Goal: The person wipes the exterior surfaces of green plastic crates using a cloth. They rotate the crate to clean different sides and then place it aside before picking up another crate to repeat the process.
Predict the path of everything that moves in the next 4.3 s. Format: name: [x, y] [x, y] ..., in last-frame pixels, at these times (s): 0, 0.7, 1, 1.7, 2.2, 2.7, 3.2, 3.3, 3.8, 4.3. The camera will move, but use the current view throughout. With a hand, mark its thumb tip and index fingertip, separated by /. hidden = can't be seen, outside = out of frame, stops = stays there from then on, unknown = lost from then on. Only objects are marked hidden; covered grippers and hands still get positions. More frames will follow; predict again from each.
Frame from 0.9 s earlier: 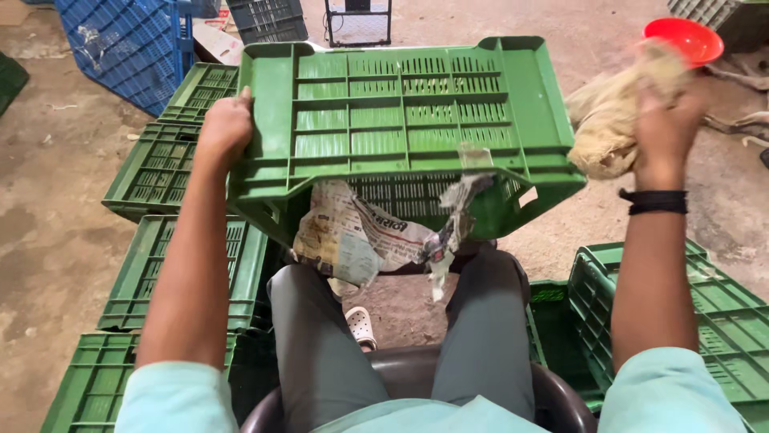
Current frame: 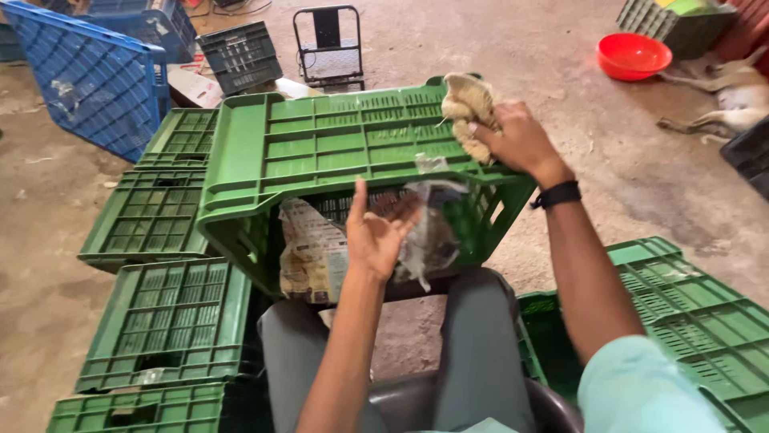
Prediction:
green plastic crate with newspaper lining: [361, 168] [361, 173] [360, 174] [364, 171] [361, 171] [363, 171] [355, 173] [361, 172] [376, 172] [373, 172]
beige cleaning cloth: [470, 114] [463, 94] [481, 132] [461, 90] [445, 126] [398, 139] [464, 133] [437, 129] [266, 173] [316, 168]
left hand: [358, 181]/[389, 181] [380, 170]/[384, 169] [377, 175]/[381, 174] [383, 173]/[390, 172] [380, 172]/[390, 167] [350, 185]/[370, 191] [204, 105]/[209, 111] [221, 113]/[217, 115] [175, 122]/[216, 115] [117, 137]/[187, 103]
right hand: [472, 130]/[482, 117] [463, 102]/[469, 87] [487, 145]/[491, 128] [446, 77]/[451, 56] [426, 157]/[443, 137] [409, 155]/[412, 129] [466, 139]/[477, 131] [435, 143]/[446, 132] [275, 196]/[260, 173] [324, 189]/[313, 162]

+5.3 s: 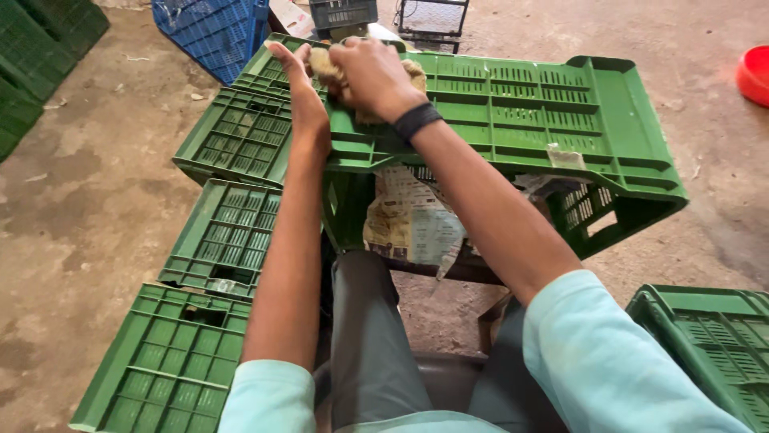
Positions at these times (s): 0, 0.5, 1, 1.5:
beige cleaning cloth: [354, 82] [369, 79] [368, 74] [543, 109]
left hand: [266, 49]/[310, 34] [303, 46]/[328, 25] [313, 51]/[329, 35] [305, 39]/[324, 29]
right hand: [332, 83]/[335, 63] [349, 87]/[345, 58] [360, 85]/[347, 60] [547, 170]/[574, 114]

